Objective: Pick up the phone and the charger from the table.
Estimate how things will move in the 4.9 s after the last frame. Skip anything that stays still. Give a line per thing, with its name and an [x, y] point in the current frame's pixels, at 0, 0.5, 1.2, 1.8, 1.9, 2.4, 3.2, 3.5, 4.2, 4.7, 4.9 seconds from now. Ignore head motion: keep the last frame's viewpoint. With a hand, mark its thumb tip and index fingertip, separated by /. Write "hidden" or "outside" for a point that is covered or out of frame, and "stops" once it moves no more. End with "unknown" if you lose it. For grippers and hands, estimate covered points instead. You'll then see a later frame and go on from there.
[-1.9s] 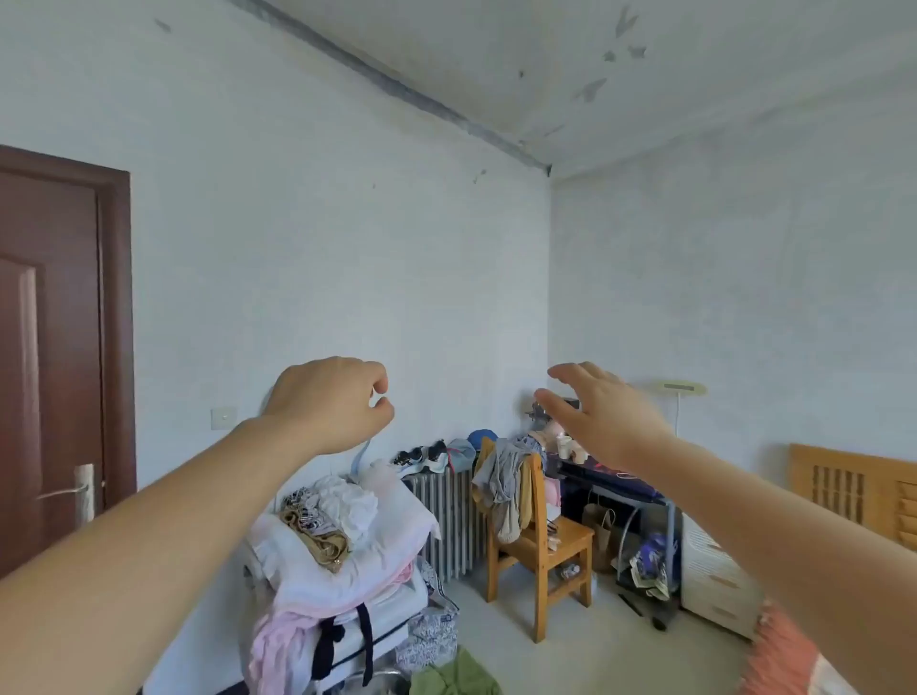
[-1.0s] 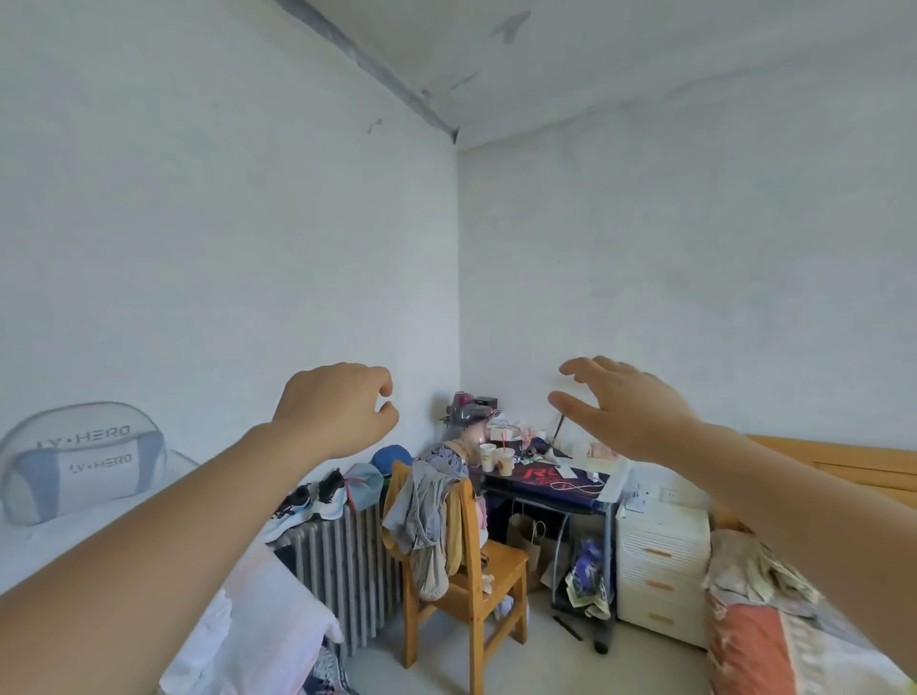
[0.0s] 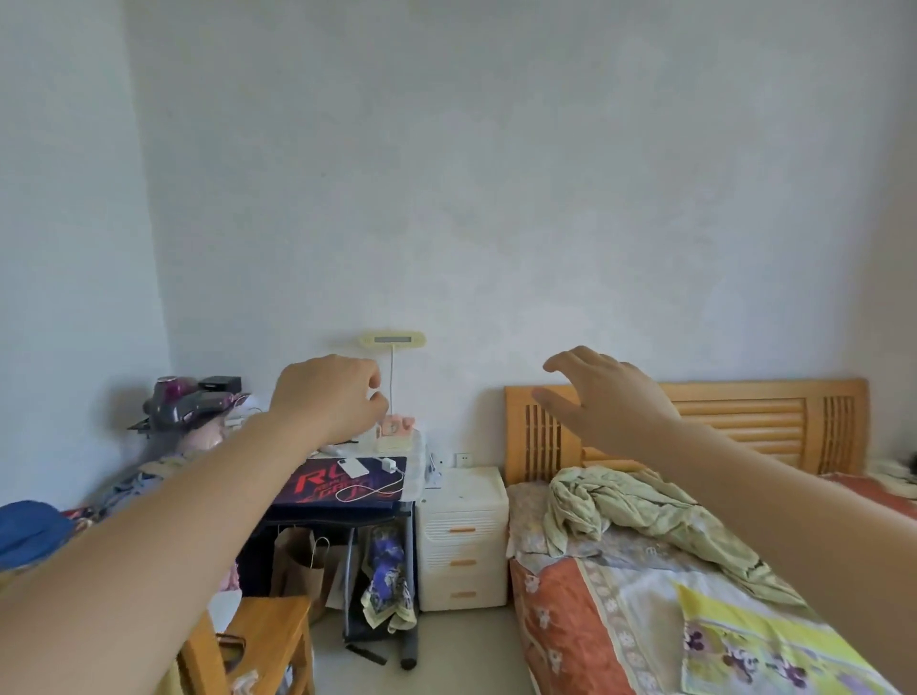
white smartphone with black screen: [352, 467] [352, 467] [352, 467] [352, 467] [352, 467] [352, 467] [352, 462] [351, 461] [368, 445] [405, 429] [420, 424]
white charger with cable: [388, 466] [388, 466] [388, 466] [388, 466] [388, 466] [388, 466] [386, 465] [387, 465] [401, 450] [433, 432] [448, 426]
left hand: [379, 384]/[377, 377] [430, 365]/[427, 361] [415, 365]/[411, 363] [389, 397]/[386, 398] [382, 403]/[378, 404] [353, 451]/[349, 455] [367, 463]/[340, 462] [365, 463]/[342, 461] [374, 446]/[368, 446] [403, 425]/[413, 428] [417, 419]/[424, 421]
right hand: [534, 383]/[543, 357] [519, 353]/[528, 338] [466, 357]/[473, 350] [439, 390]/[443, 388] [432, 398]/[435, 397] [398, 443]/[401, 441] [380, 465]/[386, 459] [381, 464]/[386, 461] [396, 448]/[399, 446] [428, 431]/[433, 427] [443, 424]/[449, 420]

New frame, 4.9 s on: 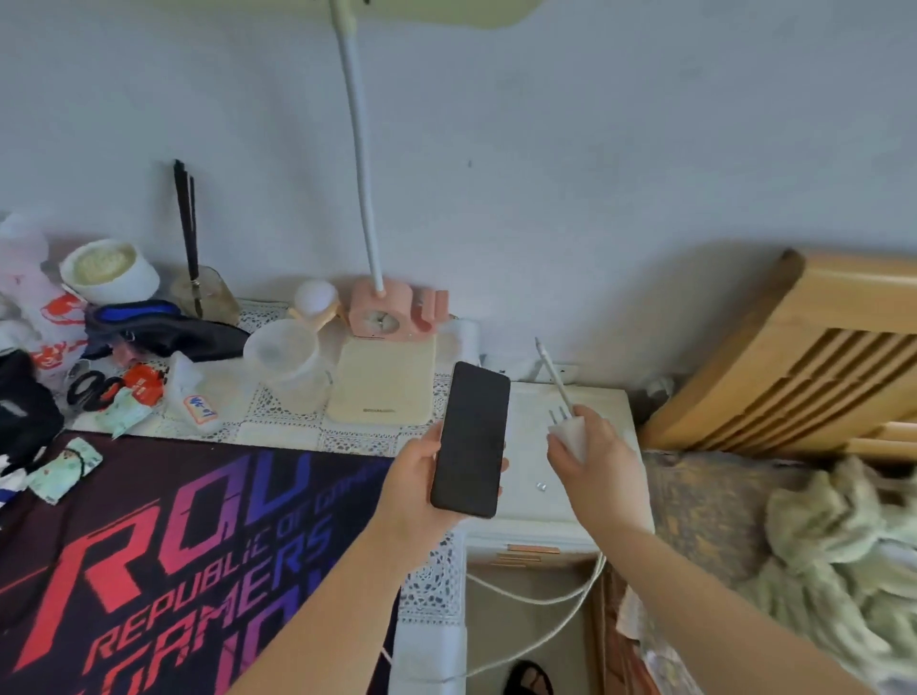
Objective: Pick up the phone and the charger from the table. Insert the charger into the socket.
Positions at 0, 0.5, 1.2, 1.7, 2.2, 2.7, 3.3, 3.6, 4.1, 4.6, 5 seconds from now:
white smartphone with black screen: [470, 438] [564, 385] [542, 382] [521, 400] [530, 394] [528, 394] [521, 398] [522, 400] [523, 393] [519, 400] [520, 403]
white charger with cable: [570, 437] [656, 364] [603, 411] [570, 411] [565, 388] [561, 385] stops
left hand: [459, 441]/[483, 417] [549, 363]/[560, 389] [531, 366]/[542, 371] [506, 385]/[521, 386] [521, 383]/[530, 387] [515, 382]/[530, 386] [502, 386]/[521, 385] [503, 387]/[522, 386] [512, 383]/[525, 383] [500, 389]/[520, 386] [501, 391]/[521, 388]
right hand: [555, 432]/[573, 402] [645, 355]/[658, 337] [599, 401]/[609, 384] [562, 400]/[566, 399] [555, 382]/[564, 393] [550, 376]/[567, 375] [547, 370]/[563, 382] [550, 364]/[563, 378] [559, 383]/[561, 381] [561, 370]/[565, 369] [559, 370]/[560, 373]

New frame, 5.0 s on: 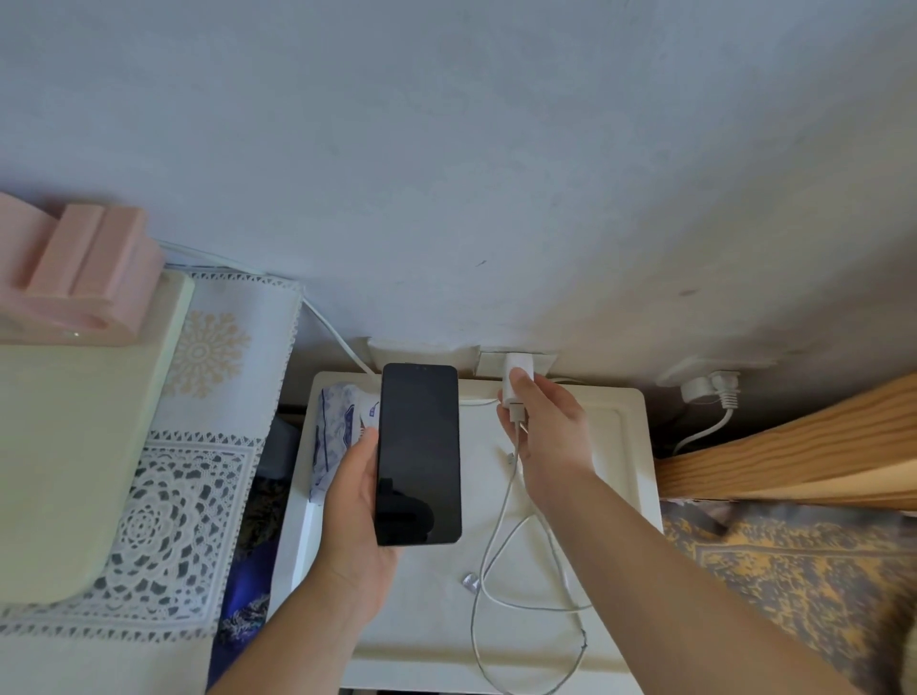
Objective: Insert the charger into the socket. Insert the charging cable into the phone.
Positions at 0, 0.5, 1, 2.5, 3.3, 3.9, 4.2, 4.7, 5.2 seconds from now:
right hand: [515, 368]/[519, 370] [516, 456]/[529, 443] [578, 448]/[587, 447] unknown

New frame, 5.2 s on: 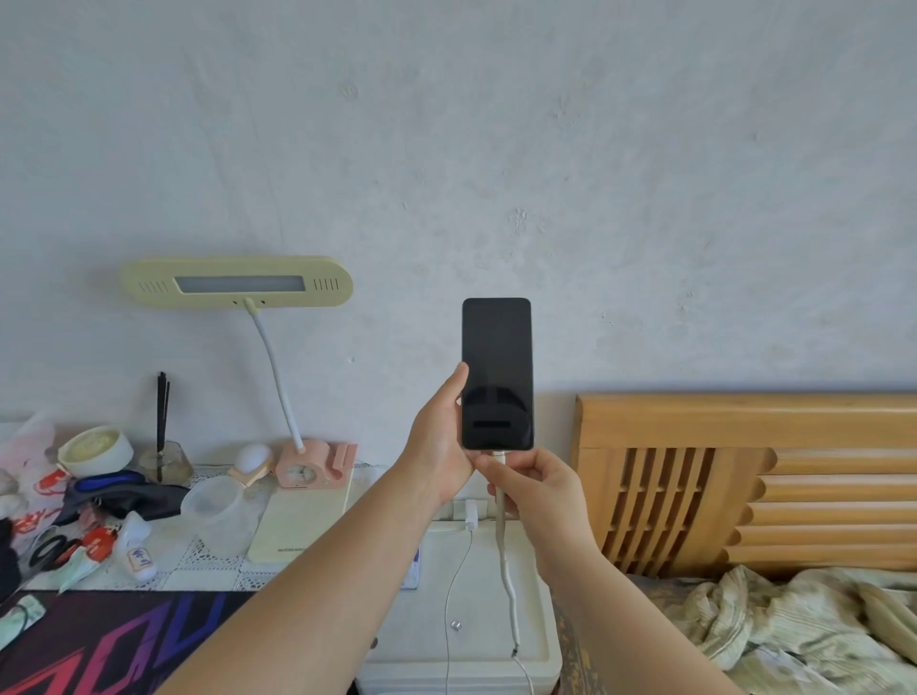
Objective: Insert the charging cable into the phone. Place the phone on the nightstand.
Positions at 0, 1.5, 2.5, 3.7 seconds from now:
white smartphone with black screen: [497, 374] [489, 460] [507, 583] [510, 564]
white charger with cable: [500, 530] [494, 626] [471, 513] [469, 515]
left hand: [468, 365]/[505, 377] [464, 455]/[499, 460] [494, 577]/[512, 585] [499, 580]/[506, 565]
right hand: [478, 455]/[492, 468] [456, 512]/[510, 470] [491, 614]/[524, 585] [500, 595]/[527, 585]

